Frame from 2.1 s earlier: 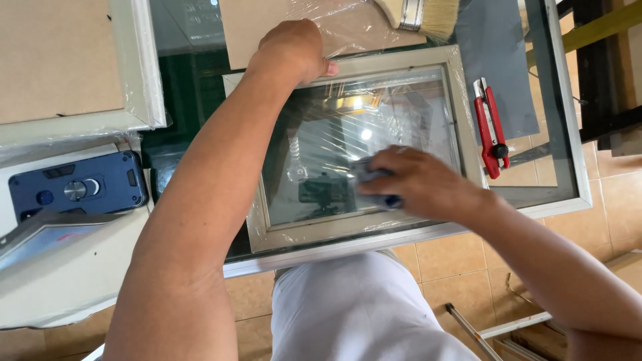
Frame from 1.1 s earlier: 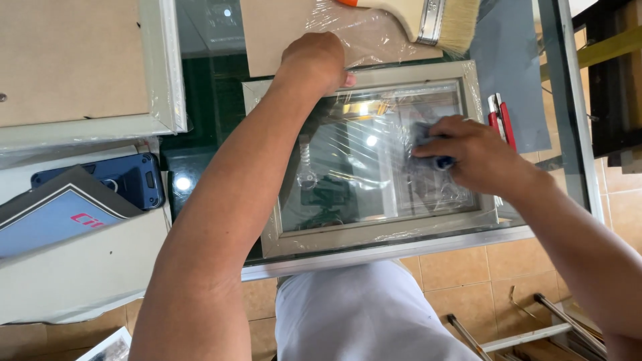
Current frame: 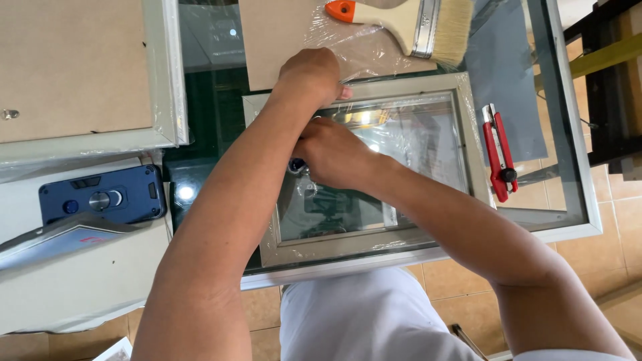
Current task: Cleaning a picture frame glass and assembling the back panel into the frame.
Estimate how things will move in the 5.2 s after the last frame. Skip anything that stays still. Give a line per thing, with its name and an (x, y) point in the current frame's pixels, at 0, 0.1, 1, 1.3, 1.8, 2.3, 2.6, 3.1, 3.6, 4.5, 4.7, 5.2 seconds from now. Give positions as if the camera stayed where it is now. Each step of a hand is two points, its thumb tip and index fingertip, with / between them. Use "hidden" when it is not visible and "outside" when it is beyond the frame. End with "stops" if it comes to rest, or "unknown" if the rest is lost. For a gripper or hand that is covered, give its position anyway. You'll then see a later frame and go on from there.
gray-blue cleaning cloth: (298, 163) (321, 141) (458, 201) (472, 114) (295, 134) (292, 223) (333, 189) (316, 196) (284, 138) (325, 131) (327, 128) (275, 126)
left hand: (346, 97)/(320, 86) (346, 97)/(319, 85) (345, 92)/(330, 83) (271, 111)/(271, 102) (253, 127)/(248, 104) (249, 126)/(248, 101) (249, 131)/(248, 109) (310, 192)/(303, 181) (287, 145)/(281, 128) (351, 167)/(335, 138) (360, 166)/(344, 144) (266, 124)/(255, 113)
right hand: (317, 162)/(291, 154) (342, 153)/(316, 143) (461, 208)/(447, 175) (468, 124)/(477, 113) (312, 143)/(309, 125) (313, 228)/(287, 217) (332, 206)/(330, 178) (334, 226)/(329, 182) (455, 102)/(466, 76) (452, 95)/(457, 79) (448, 96)/(455, 79) (437, 103)/(452, 80)

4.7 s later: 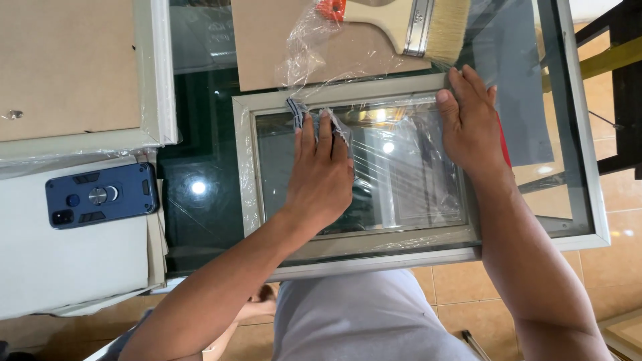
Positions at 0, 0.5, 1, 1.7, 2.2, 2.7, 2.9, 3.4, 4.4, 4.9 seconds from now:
gray-blue cleaning cloth: (319, 124) (265, 121) (272, 134) (320, 129) (401, 114) (448, 89) (447, 96) (439, 106) (437, 213) (340, 214)
left hand: (350, 162)/(336, 140) (256, 119)/(245, 108) (263, 129)/(255, 121) (324, 147)/(324, 115) (394, 132)/(402, 104) (438, 115)/(441, 99) (432, 112)/(440, 86) (414, 115)/(431, 110) (419, 201)/(436, 214) (310, 216)/(338, 209)
right hand: (439, 94)/(450, 76) (431, 100)/(449, 77) (459, 105)/(456, 71) (453, 98)/(454, 71) (464, 83)/(462, 70) (468, 80)/(458, 71) (466, 83)/(456, 72) (461, 85)/(453, 71) (451, 87)/(450, 72) (453, 86)/(451, 76)

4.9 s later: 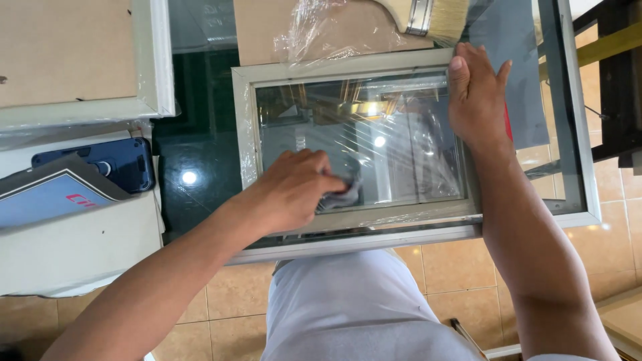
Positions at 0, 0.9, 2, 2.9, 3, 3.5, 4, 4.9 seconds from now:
gray-blue cleaning cloth: (341, 191) (362, 144) (360, 161) (365, 179) (364, 171) (387, 147) (421, 116) (295, 109)
left hand: (311, 192)/(339, 185) (308, 161)/(287, 121) (350, 183)/(343, 128) (360, 160)/(357, 154) (361, 166)/(359, 149) (338, 159)/(327, 123) (257, 123)/(235, 98) (250, 124)/(238, 94)
right hand: (456, 59)/(452, 52) (386, 152)/(387, 155) (375, 162)/(386, 138) (364, 213)/(368, 129) (365, 190)/(365, 145) (401, 149)/(408, 127) (420, 132)/(418, 111) (311, 125)/(288, 106)

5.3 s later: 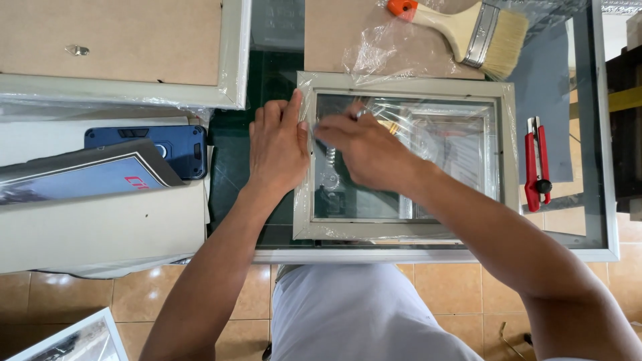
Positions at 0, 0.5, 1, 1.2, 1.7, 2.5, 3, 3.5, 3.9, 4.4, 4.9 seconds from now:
gray-blue cleaning cloth: (327, 134) (398, 132) (472, 182) (418, 200) (408, 166) (323, 104) (318, 213) (371, 113) (487, 116) (493, 207) (328, 194)
left hand: (302, 121)/(298, 92) (301, 125)/(294, 95) (331, 244)/(290, 158) (332, 243)/(291, 159) (331, 243)/(290, 159) (333, 245)/(290, 161) (333, 245)/(291, 161) (334, 242)/(299, 160) stops
right hand: (335, 140)/(314, 134) (401, 148)/(389, 124) (492, 196)/(472, 188) (434, 205)/(413, 203) (412, 176)/(409, 156) (339, 112)/(325, 94) (338, 224)/(313, 210) (392, 125)/(376, 106) (494, 126)/(490, 110) (506, 215)/(476, 213) (345, 197)/(323, 184)

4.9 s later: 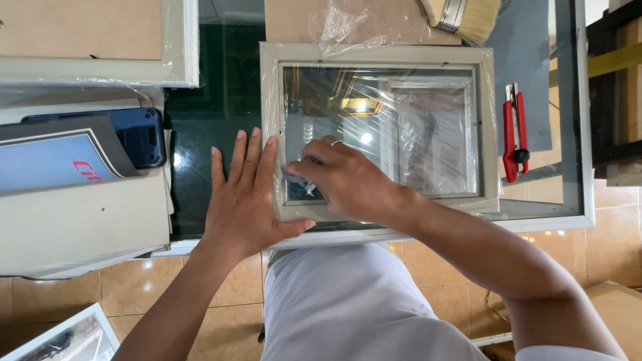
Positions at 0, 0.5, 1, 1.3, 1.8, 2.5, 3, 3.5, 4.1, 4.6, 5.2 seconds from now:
gray-blue cleaning cloth: (303, 176) (399, 138) (453, 123) (342, 113) (295, 173) (333, 186) (286, 84) (303, 70) (408, 71) (436, 97) (470, 128)
left hand: (316, 224)/(268, 141) (317, 224)/(269, 140) (315, 225)/(268, 141) (316, 226)/(269, 142) (313, 230)/(267, 145) (326, 190)/(331, 170) (279, 92)/(283, 80) (300, 99)/(302, 84) (401, 100)/(402, 85) (464, 84)/(459, 80) (453, 138)/(455, 138)
right hand: (322, 179)/(297, 166) (404, 154)/(397, 129) (453, 131)/(456, 109) (354, 127)/(348, 103) (319, 193)/(293, 173) (334, 188)/(338, 165) (444, 97)/(458, 78) (487, 81)/(492, 62) (485, 81)/(490, 64) stops

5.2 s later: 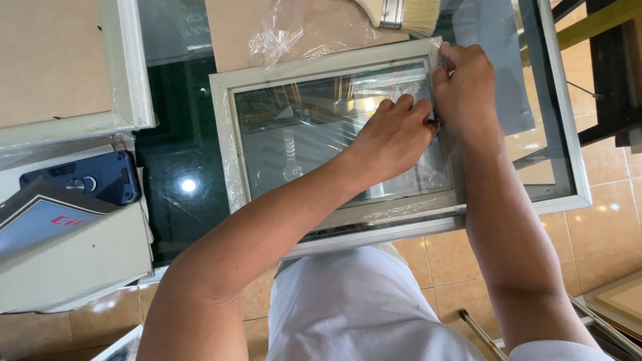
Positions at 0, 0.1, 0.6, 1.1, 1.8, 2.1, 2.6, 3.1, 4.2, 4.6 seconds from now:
gray-blue cleaning cloth: (432, 120) (435, 123) (396, 113) (436, 113) (397, 184) (328, 196) (299, 207) (262, 220) (302, 102) (234, 131)
left hand: (417, 134)/(420, 133) (419, 138)/(421, 138) (385, 135)/(385, 125) (422, 133)/(423, 136) (383, 194)/(393, 200) (320, 209)/(324, 209) (226, 192)/(231, 178) (266, 211)/(257, 185) (229, 132)/(210, 101) (226, 134)/(207, 101)
right hand: (441, 72)/(446, 50) (442, 72)/(446, 49) (443, 72)/(447, 50) (438, 73)/(444, 51) (435, 72)/(438, 50) (434, 70)/(433, 54) (429, 74)/(430, 65) (403, 88)/(401, 60) (313, 119)/(315, 107) (258, 137)/(235, 123)

